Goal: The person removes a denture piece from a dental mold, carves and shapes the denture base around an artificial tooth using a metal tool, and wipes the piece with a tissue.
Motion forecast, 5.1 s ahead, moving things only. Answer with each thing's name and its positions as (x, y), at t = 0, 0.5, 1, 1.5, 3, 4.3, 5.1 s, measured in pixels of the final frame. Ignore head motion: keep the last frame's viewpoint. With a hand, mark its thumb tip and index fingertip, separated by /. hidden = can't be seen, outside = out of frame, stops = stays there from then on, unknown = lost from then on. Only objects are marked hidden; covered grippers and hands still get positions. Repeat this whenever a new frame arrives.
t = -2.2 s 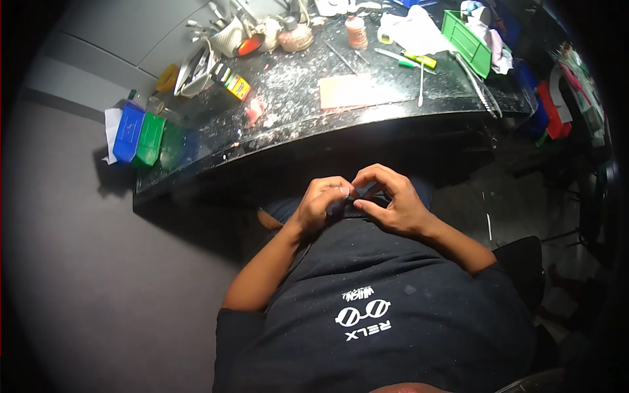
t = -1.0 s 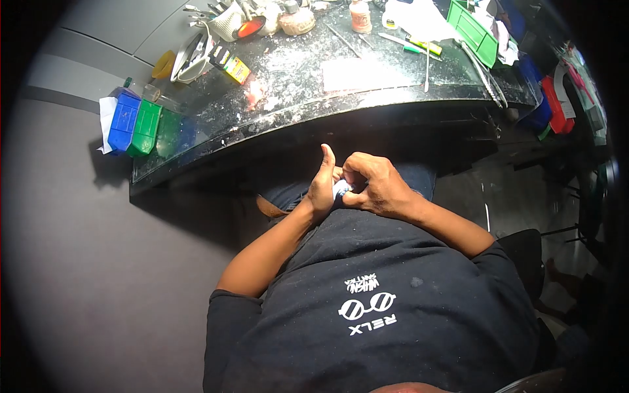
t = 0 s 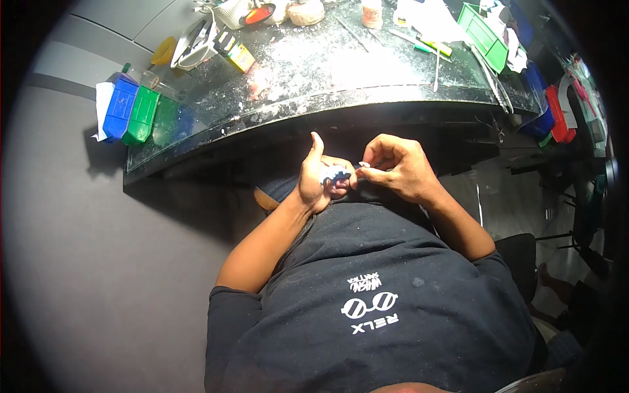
light blue dental mold: (335, 176) (326, 172) (327, 171) (333, 167) (334, 164) (345, 169) (357, 166)
small pink denture piece with one tooth: (365, 164) (357, 163) (349, 161) (342, 160) hidden hidden hidden
left hand: (309, 132)/(350, 181) (309, 132)/(354, 165) (310, 133)/(348, 169) (304, 128)/(346, 160) (311, 129)/(340, 165) (333, 136)/(349, 177) (349, 142)/(352, 173)
right hand: (363, 172)/(370, 166) (340, 173)/(344, 162) (343, 171)/(344, 165) (348, 167)/(350, 160) (344, 169)/(352, 162) (350, 173)/(354, 170) (348, 173)/(362, 174)

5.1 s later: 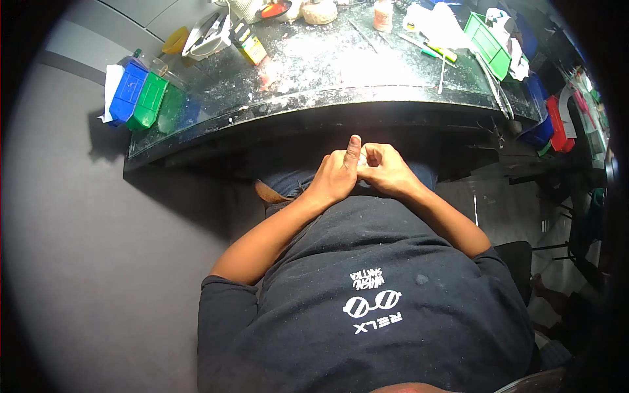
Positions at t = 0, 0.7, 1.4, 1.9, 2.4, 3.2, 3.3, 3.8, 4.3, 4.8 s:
light blue dental mold: (362, 161) (362, 163) (370, 150) (412, 150) outside hidden hidden hidden hidden hidden
small pink denture piece with one tooth: hidden hidden hidden hidden hidden hidden hidden (347, 97) (327, 78) (331, 72)
double-ended metal carving tool: (442, 71) (442, 71) (442, 71) (442, 71) (442, 71) (442, 71) (442, 71) (442, 71) (453, 64) (429, 51)
left hand: (356, 136)/(356, 169) (355, 136)/(357, 173) (360, 106)/(384, 145) (419, 104)/(429, 126) (306, 82)/(357, 106) (332, 114)/(351, 120) (352, 113)/(369, 116) (340, 91)/(351, 90) (322, 73)/(331, 72) (322, 68)/(331, 66)
right hand: (353, 168)/(366, 170) (357, 172)/(365, 173) (404, 161)/(400, 151) (417, 156)/(419, 150) outside (449, 5)/(436, 3) (405, 71)/(392, 37) (427, 66)/(441, 57) (449, 57)/(444, 58) (420, 47)/(418, 49)

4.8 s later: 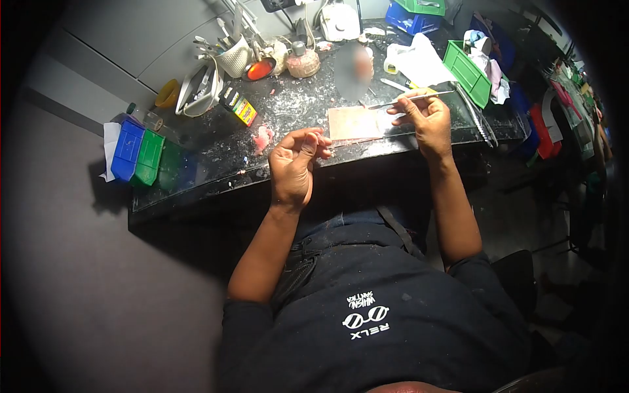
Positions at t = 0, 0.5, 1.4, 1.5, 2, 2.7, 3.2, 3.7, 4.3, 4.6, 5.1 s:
small pink denture piece with one tooth: (319, 140) (330, 115) (336, 141) (336, 142) (334, 146) (334, 149) (333, 150) (335, 150) (316, 131) (305, 127) (304, 119)
double-ended metal carving tool: (411, 99) (392, 111) (410, 142) (408, 147) (408, 151) (406, 152) (405, 153) (407, 143) (415, 95) (405, 94) (401, 99)
left hand: (311, 136)/(318, 132) (327, 116)/(331, 106) (332, 147)/(331, 133) (334, 148)/(331, 133) (337, 156)/(329, 141) (336, 157)/(325, 145) (334, 158)/(323, 144) (334, 156)/(324, 142) (312, 140)/(300, 132) (302, 134)/(290, 124) (302, 128)/(292, 118)
right hand: (402, 98)/(400, 99) (381, 114)/(381, 112) (387, 137)/(392, 128) (382, 143)/(387, 135) (383, 151)/(389, 142) (379, 153)/(388, 141) (378, 154)/(387, 143) (380, 145)/(387, 136) (408, 90)/(406, 89) (398, 90)/(399, 89) (391, 98)/(394, 92)

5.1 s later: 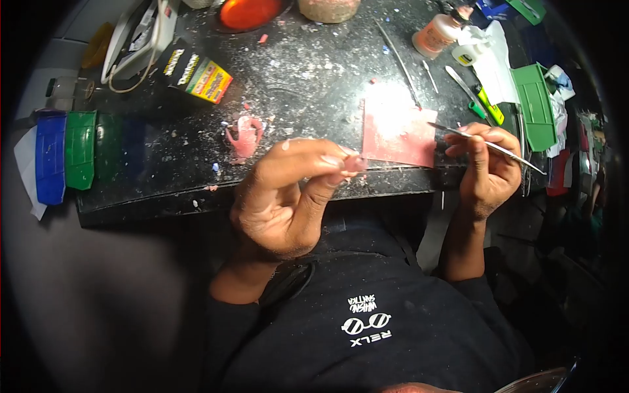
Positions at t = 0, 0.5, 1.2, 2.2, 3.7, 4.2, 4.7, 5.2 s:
small pink denture piece with one tooth: (354, 164) (376, 156) (377, 168) (369, 162) (358, 163) (356, 163) (348, 158) (351, 149)
double-ended metal carving tool: (487, 144) (469, 164) (457, 176) (477, 157) (453, 188) (447, 186) (476, 158) hidden
left hand: (341, 174)/(330, 163) (358, 162)/(360, 150) (359, 168)/(364, 156) (354, 166)/(357, 148) (343, 149)/(356, 135) (341, 151)/(354, 137) (334, 148)/(342, 129) (325, 139)/(346, 122)
right hand: (477, 138)/(484, 131) (442, 149)/(448, 146) (443, 189)/(449, 169) (464, 154)/(465, 144) (434, 203)/(447, 174) (414, 196)/(429, 173) (458, 149)/(462, 141) unknown

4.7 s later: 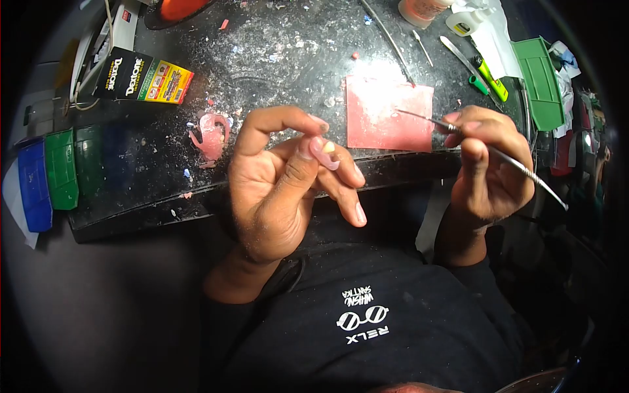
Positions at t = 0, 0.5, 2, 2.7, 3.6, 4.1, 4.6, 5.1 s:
small pink denture piece with one tooth: (324, 153) (328, 142) (348, 161) (347, 159) (340, 145) (343, 147) (345, 150) (347, 152)
double-ended metal carving tool: (486, 146) hidden (451, 188) (455, 183) (479, 142) (481, 153) (453, 183) (454, 183)
left hand: (305, 143)/(314, 118) (294, 133)/(321, 108) (336, 158)/(345, 142) (332, 158)/(344, 143) (323, 145)/(326, 122) (327, 150)/(327, 127) (327, 155)/(330, 134) unknown

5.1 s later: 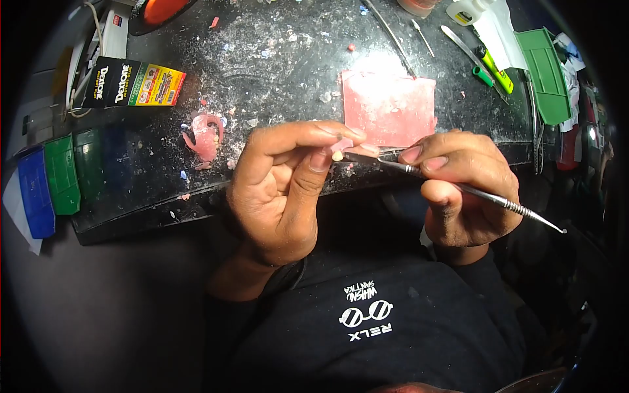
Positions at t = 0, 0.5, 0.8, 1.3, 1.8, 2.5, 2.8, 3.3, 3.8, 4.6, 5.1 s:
small pink denture piece with one tooth: (342, 151) (344, 154) (350, 161) (351, 161) (349, 161) (340, 140) (337, 138) (341, 137) (336, 140) (299, 147) (332, 140)
double-ended metal carving tool: (457, 184) (459, 183) (458, 182) (456, 184) (461, 183) (480, 134) (486, 136) (477, 174) (490, 163) (506, 132) (501, 131)
right hand: (416, 197)/(431, 164) (418, 199)/(431, 166) (424, 195)/(432, 165) (416, 199)/(423, 165) (426, 197)/(431, 166) (447, 122)/(454, 116) (456, 124)/(462, 118) (454, 191)/(463, 150) (488, 172)/(486, 136) (501, 130)/(498, 112) (490, 123)/(489, 110)

